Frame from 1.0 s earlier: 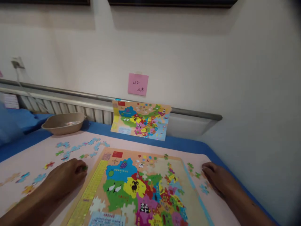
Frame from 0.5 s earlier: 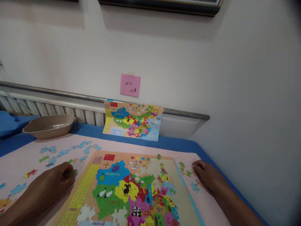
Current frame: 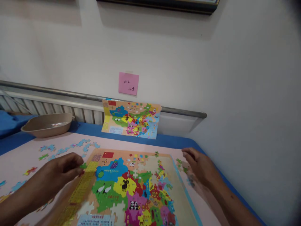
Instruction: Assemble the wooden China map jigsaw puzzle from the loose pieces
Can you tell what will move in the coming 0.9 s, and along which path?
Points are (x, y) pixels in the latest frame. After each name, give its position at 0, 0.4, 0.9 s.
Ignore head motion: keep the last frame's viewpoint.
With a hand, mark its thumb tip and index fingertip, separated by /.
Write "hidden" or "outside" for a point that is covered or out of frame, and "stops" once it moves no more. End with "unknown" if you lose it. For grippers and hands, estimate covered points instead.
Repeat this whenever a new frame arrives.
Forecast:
green puzzle piece: (102, 175) (142, 182) (150, 182)
right hand: (184, 154)/(180, 156) (150, 186)/(147, 192) (154, 181)/(154, 186)

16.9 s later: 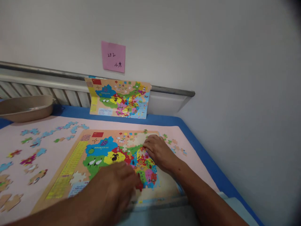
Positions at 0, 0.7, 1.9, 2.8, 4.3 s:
right hand: (145, 149)/(144, 150) (146, 149)/(148, 152) (151, 147)/(152, 149) (151, 146)/(151, 148) (150, 145)/(148, 148)

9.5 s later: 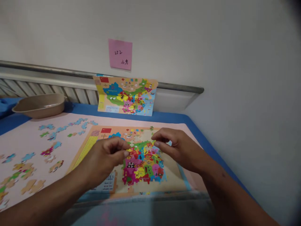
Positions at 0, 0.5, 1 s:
red and yellow puzzle piece: (153, 142) (148, 145) (146, 146)
left hand: (132, 152)/(129, 152) (144, 144)/(144, 143) (144, 143)/(144, 142)
right hand: (156, 141)/(153, 143) (155, 147)/(151, 147) (154, 147)/(152, 149)

